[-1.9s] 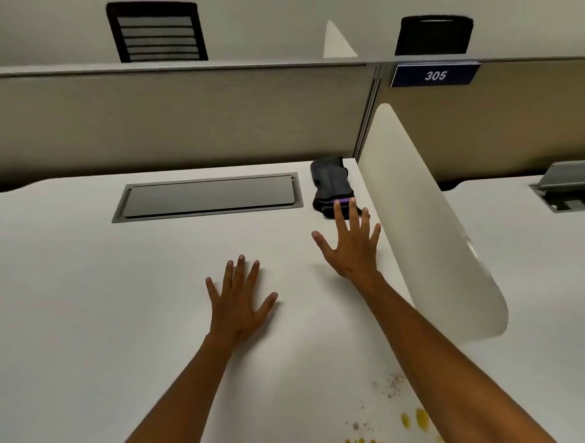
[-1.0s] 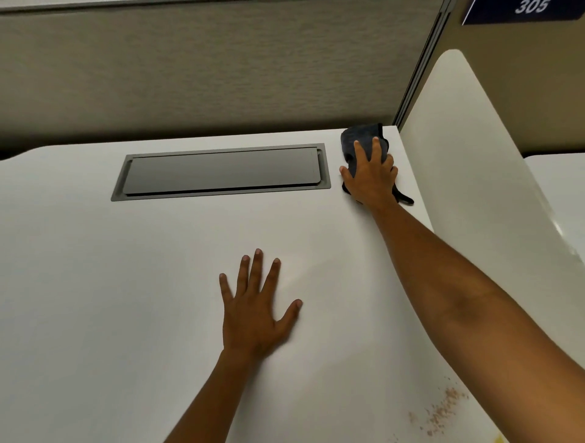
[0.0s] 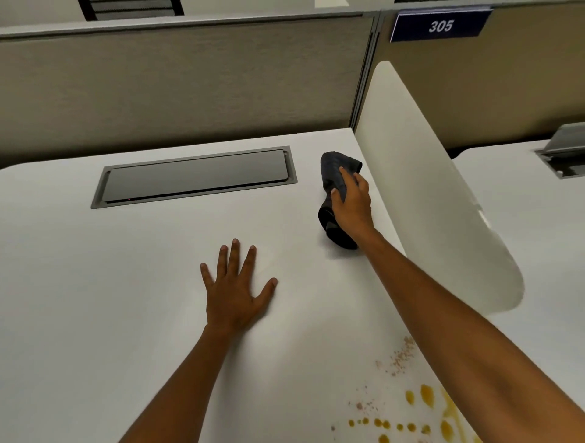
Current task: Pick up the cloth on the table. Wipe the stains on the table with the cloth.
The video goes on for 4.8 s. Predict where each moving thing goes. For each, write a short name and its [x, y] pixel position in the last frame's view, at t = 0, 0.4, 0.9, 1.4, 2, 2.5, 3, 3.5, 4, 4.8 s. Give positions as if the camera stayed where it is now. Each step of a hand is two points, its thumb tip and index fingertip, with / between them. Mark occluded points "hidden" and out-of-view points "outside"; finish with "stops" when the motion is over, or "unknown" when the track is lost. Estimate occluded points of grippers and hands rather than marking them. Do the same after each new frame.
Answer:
dark gray cloth: [339, 198] [363, 268] [408, 400] outside [426, 372] [379, 391] outside [385, 401] outside outside
left hand: [272, 279]/[251, 247] [268, 309]/[247, 269] [262, 429]/[245, 347] outside/[232, 375] [264, 422]/[246, 360] [264, 417]/[246, 358] [264, 417]/[247, 359] [261, 414]/[245, 358] [256, 413]/[245, 359] [255, 408]/[244, 356]
right hand: [336, 189]/[344, 168] [360, 261]/[364, 232] [402, 388]/[407, 349] outside/[501, 412] [420, 352]/[432, 319] [364, 374]/[382, 338] [361, 440]/[365, 393] [364, 389]/[387, 347] outside/[338, 423] outside/[305, 441]

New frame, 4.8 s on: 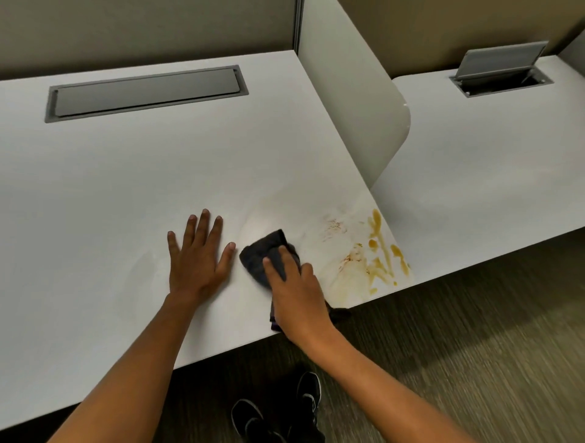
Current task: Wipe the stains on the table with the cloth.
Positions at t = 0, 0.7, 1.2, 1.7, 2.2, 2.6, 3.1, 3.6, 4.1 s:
dark gray cloth: [282, 277] [328, 232] [284, 305] [361, 217] [278, 288] [300, 276] [368, 230] [261, 290] [344, 232]
right hand: [279, 301]/[269, 253] [327, 228]/[327, 201] [293, 323]/[274, 291] [361, 214]/[365, 189] [275, 314]/[269, 271] [299, 300]/[295, 259] [365, 228]/[373, 202] [257, 320]/[253, 272] [342, 226]/[347, 201]

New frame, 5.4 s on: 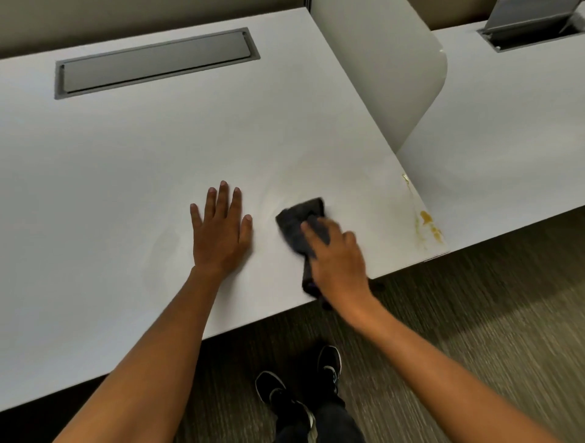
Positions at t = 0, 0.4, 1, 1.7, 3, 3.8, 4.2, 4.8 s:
dark gray cloth: [313, 246] [284, 253] [333, 160] [277, 205] [422, 226] [331, 160] [297, 243] [362, 143]
left hand: [245, 216]/[234, 190] [242, 216]/[232, 190] [244, 215]/[234, 190] [234, 215]/[227, 188] [269, 199]/[249, 172] [260, 192]/[241, 164] [256, 190]/[235, 162] [257, 191]/[244, 171]
right hand: [317, 258]/[309, 223] [285, 269]/[280, 230] [337, 161]/[332, 132] [280, 206]/[269, 178] [416, 233]/[414, 204] [328, 160]/[318, 135] [290, 261]/[278, 226] [355, 136]/[359, 117]

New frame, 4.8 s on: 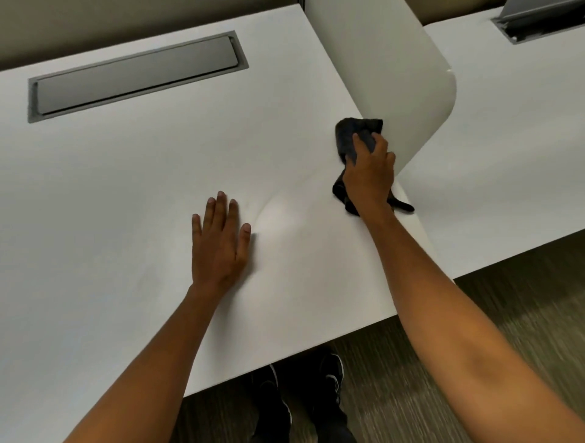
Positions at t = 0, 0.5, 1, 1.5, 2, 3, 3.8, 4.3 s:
dark gray cloth: [360, 165] [270, 282] [365, 265] [274, 315] [355, 254] [391, 257] [362, 161] [403, 255]
left hand: [244, 227]/[230, 201] [247, 233]/[224, 196] [244, 245]/[225, 207] stops
right hand: [353, 158]/[357, 136] [256, 292]/[249, 264] [362, 264]/[367, 232] [263, 337]/[257, 296] [351, 252]/[357, 220] [361, 250]/[386, 218] [350, 159]/[358, 138] [393, 263]/[402, 235]

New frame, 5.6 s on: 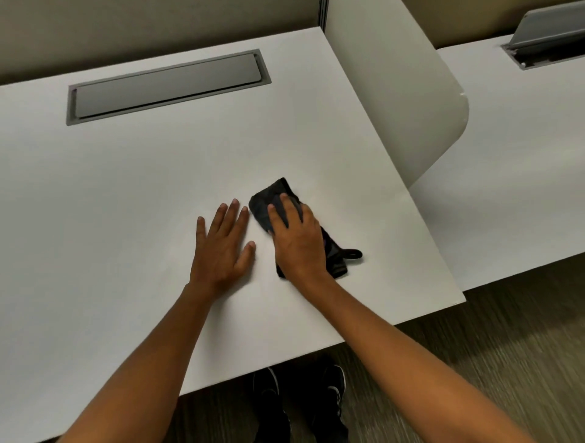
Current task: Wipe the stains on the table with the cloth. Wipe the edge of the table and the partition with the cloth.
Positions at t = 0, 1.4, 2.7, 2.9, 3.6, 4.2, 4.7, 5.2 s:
dark gray cloth: [292, 227] [306, 203] [374, 153] [363, 165] [280, 298] [447, 292] [453, 375] [333, 399]
left hand: [250, 241]/[243, 207] [242, 238]/[244, 211] [239, 240]/[234, 209] [240, 240]/[235, 208] [244, 248]/[236, 216] [270, 306]/[253, 260] [278, 320]/[259, 272] [282, 322]/[260, 274]
right hand: [284, 235]/[278, 208] [295, 202]/[295, 182] [367, 149]/[371, 129] [356, 160]/[358, 140] [265, 301]/[264, 275] [441, 291]/[447, 264] [468, 362]/[479, 346] [339, 391]/[369, 378]

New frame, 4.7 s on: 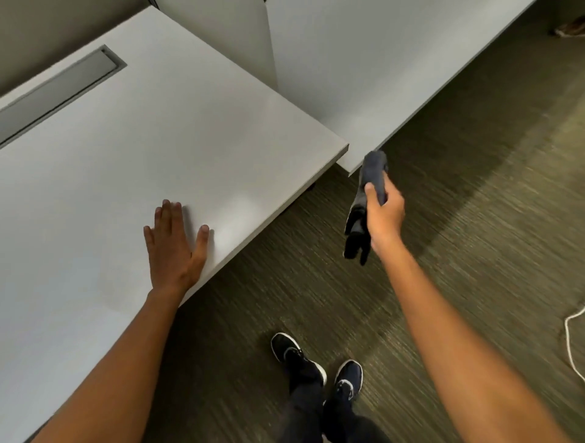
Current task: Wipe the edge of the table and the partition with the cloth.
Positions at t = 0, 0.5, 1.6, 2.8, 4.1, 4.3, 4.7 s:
dark gray cloth: [367, 204] [278, 263] [294, 213] [237, 284] [279, 246] [242, 289] [275, 241]
right hand: [369, 184]/[375, 171] [279, 254]/[300, 235] [298, 202]/[309, 190] [240, 267]/[248, 248] [279, 229]/[284, 215] [240, 271]/[245, 252] [277, 228]/[286, 208]

